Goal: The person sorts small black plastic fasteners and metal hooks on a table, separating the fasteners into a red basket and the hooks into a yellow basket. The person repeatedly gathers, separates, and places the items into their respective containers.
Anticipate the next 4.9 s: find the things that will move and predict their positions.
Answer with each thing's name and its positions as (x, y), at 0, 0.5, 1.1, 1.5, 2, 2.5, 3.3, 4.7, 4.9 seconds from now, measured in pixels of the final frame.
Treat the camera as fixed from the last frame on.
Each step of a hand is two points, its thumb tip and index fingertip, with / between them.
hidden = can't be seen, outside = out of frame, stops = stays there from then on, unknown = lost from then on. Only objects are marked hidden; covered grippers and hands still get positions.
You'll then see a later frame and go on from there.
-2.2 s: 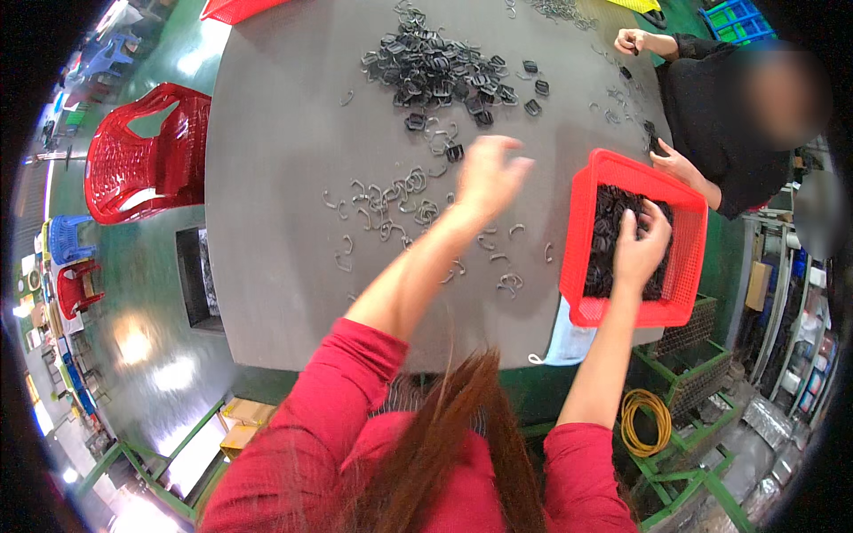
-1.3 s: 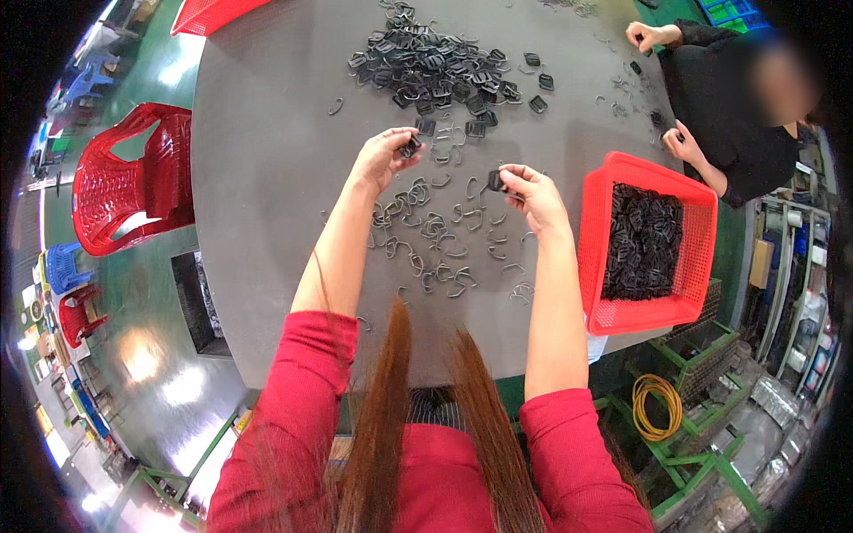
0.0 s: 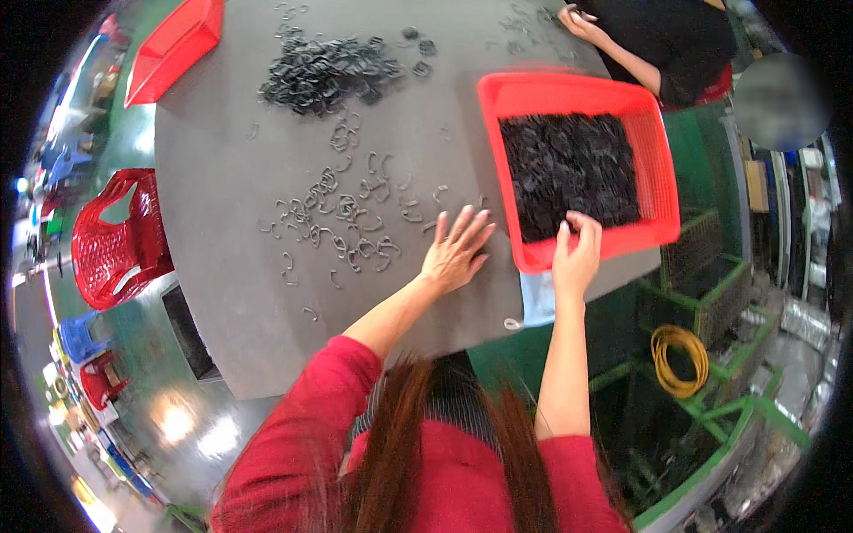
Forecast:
bunch of metal hooks: (341, 216) (335, 218) (312, 250) (237, 263) (223, 307) (206, 311) (198, 341) hidden hidden
pile of black plastic fasteners: (327, 73) (327, 73) (327, 73) (327, 73) (327, 73) (327, 73) (327, 73) (347, 169) (353, 181)
left hand: (481, 246)/(487, 216) (352, 134)/(335, 115) (455, 224)/(452, 196) (256, 238)/(240, 225) (397, 258)/(386, 232) (237, 289)/(225, 273) (198, 290)/(182, 287) (318, 147)/(318, 138) (328, 192)/(329, 170)
right hand: (566, 225)/(571, 217) (569, 231)/(568, 225) (573, 227)/(571, 221) (579, 224)/(579, 219) (587, 219)/(588, 211) (465, 258)/(463, 250) (366, 274)/(359, 269) (409, 161)/(416, 149) (445, 203)/(450, 180)

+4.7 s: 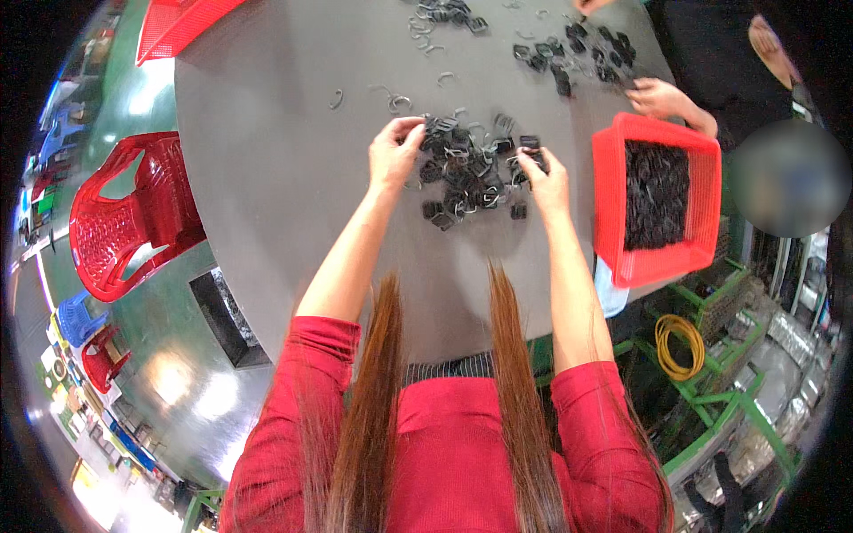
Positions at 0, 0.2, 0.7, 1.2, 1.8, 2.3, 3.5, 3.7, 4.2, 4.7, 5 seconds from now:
pile of black plastic fasteners: (467, 167) (476, 177) (456, 167) (443, 177) stops
left hand: (422, 131)/(420, 120) (430, 183)/(436, 161) (452, 205)/(452, 193) (469, 186)/(475, 173) (512, 195)/(500, 180) (501, 152)/(488, 135) (508, 213)/(502, 197) (498, 215)/(495, 202) (481, 221)/(460, 213) (434, 229)/(426, 231) (408, 217)/(400, 220)
right hand: (518, 163)/(524, 150) (552, 213)/(559, 191) (517, 202)/(533, 181) (551, 241)/(553, 229) (546, 223)/(549, 229) (551, 194)/(551, 193) (544, 217)/(555, 210) (533, 217)/(537, 211) (532, 235)/(534, 231) (465, 191)/(480, 188) (471, 199)/(490, 193)

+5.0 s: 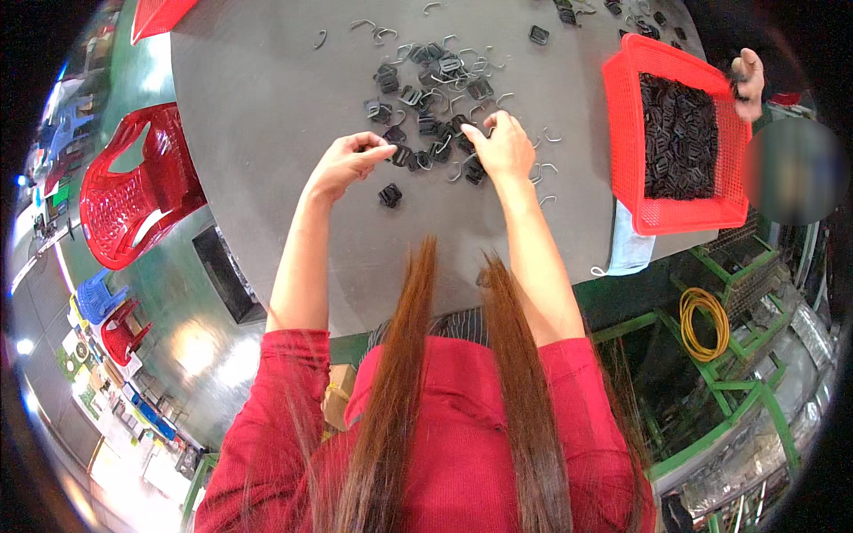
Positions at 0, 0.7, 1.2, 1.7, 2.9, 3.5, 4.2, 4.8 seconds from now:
black plastic fastener: (484, 278) (484, 278) (484, 278) (484, 278) (484, 278) (485, 279) (457, 232) hidden
left hand: (394, 148)/(387, 152) (425, 102)/(404, 91) (392, 98)/(385, 96) (375, 109)/(366, 104) (415, 117)/(412, 129) (494, 267)/(493, 241) (446, 219)/(452, 217) (444, 191)/(439, 185)
right hand: (469, 131)/(491, 125) (475, 95)/(495, 92) (427, 127)/(445, 115) (429, 128)/(435, 127) (629, 156)/(628, 162) (539, 197)/(551, 192) (499, 171)/(512, 165) (479, 143)/(482, 128)

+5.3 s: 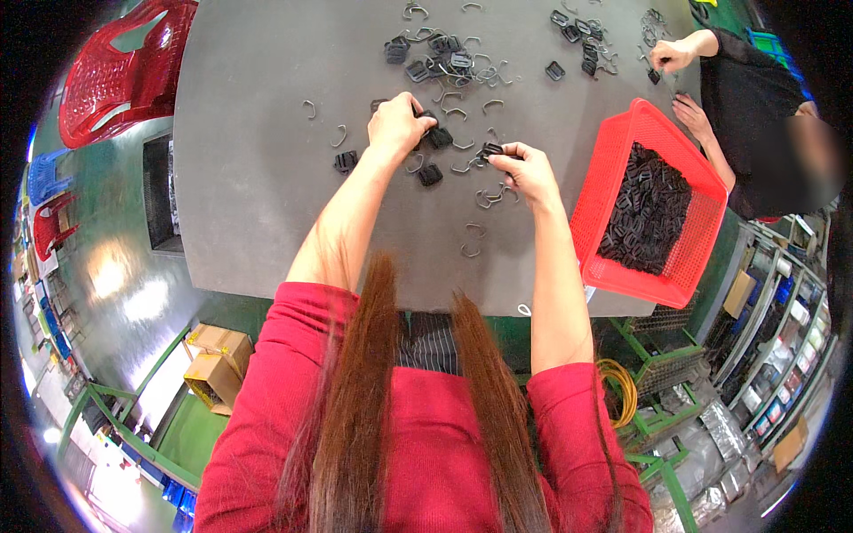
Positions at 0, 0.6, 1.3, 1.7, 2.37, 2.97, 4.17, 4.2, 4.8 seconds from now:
left hand: (434, 122)/(415, 109) (370, 105)/(380, 109) (374, 129)/(380, 133) (379, 191)/(363, 184) (478, 117)/(460, 89) (341, 153)/(325, 147) outside outside (390, 46)/(373, 45)
right hand: (493, 156)/(496, 155) (467, 148)/(473, 146) (447, 175)/(452, 170) (421, 195)/(439, 188) (582, 162)/(590, 155) (383, 158)/(399, 142) (381, 77)/(397, 62) (381, 78)/(397, 62) (446, 60)/(463, 49)

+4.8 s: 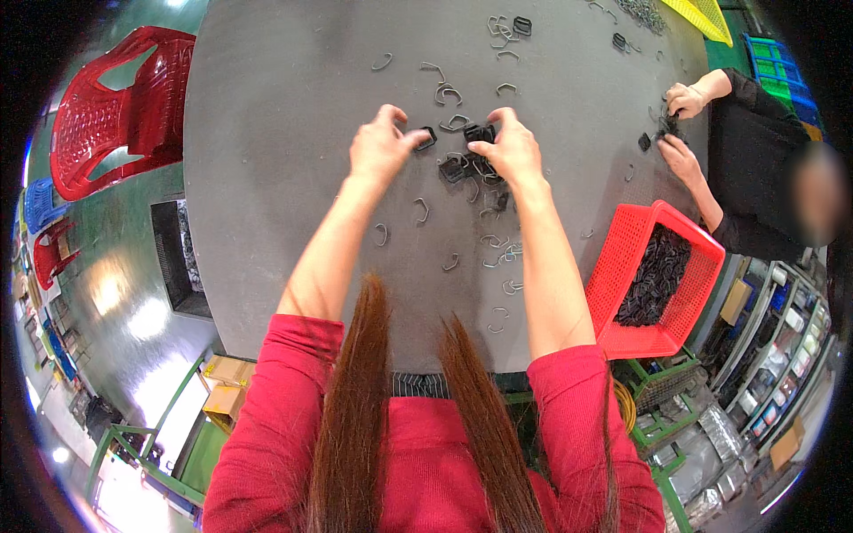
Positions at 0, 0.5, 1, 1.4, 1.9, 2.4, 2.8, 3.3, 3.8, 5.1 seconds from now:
pile of black plastic fasteners: (473, 163) (473, 163) (473, 163) (445, 162) (440, 175) (430, 177) hidden hidden hidden hidden
left hand: (418, 129)/(399, 124) (374, 154)/(384, 165) (435, 157)/(410, 141) (403, 186)/(396, 183) (333, 166)/(332, 171) (350, 149)/(345, 151) (614, 222)/(602, 214) (497, 141)/(480, 122) (457, 84)/(456, 79) (665, 257)/(669, 238)
right hand: (475, 146)/(491, 130) (524, 181)/(532, 192) (536, 207)/(547, 218) (464, 161)/(479, 157) (445, 187)/(467, 175) (443, 170)/(456, 163) (636, 251)/(643, 253) (528, 215)/(541, 208) (540, 106)/(541, 113) (667, 275)/(679, 273)

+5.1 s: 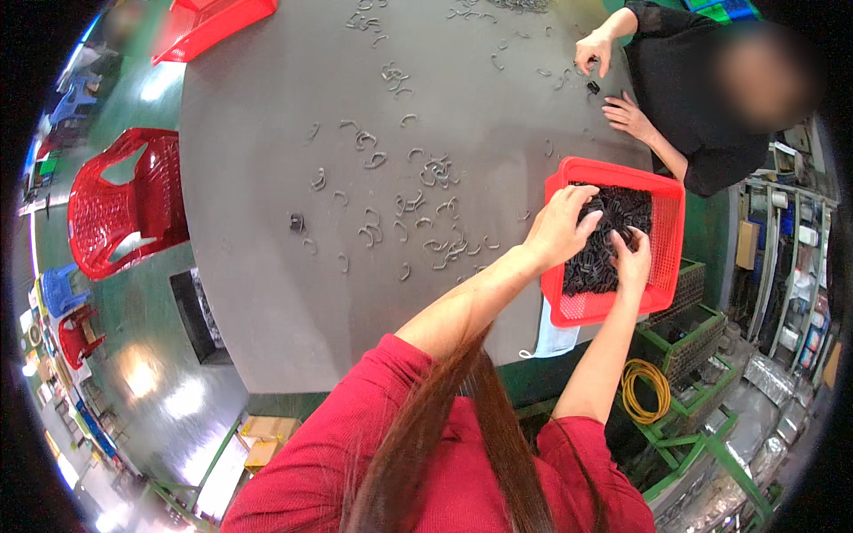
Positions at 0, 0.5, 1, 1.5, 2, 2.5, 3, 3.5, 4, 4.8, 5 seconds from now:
bunch of metal hooks: (420, 207) (420, 207) (420, 207) (420, 207) (402, 205) (357, 231) (339, 222) (343, 222) (345, 213) (338, 222) (338, 222)
black plastic fastener: (297, 223) (297, 223) (321, 222) hidden hidden hidden hidden hidden hidden hidden hidden
left hand: (581, 207)/(579, 188) (255, 272)/(238, 268) (304, 241)/(288, 220) (315, 242)/(301, 220) (308, 243)/(298, 221) (308, 244)/(296, 223) (299, 231)/(277, 216) (297, 216)/(277, 204) (297, 219)/(277, 208) (304, 225)/(282, 212) (307, 227)/(284, 213)
right hand: (612, 228)/(627, 223) (363, 258)/(360, 251) (337, 225)/(343, 214) (610, 254)/(627, 255) (420, 203)/(444, 181) (469, 279)/(498, 271) (389, 233)/(410, 211) (512, 144)/(542, 139) (382, 160)/(395, 131) (314, 23)/outside (333, 9)/outside

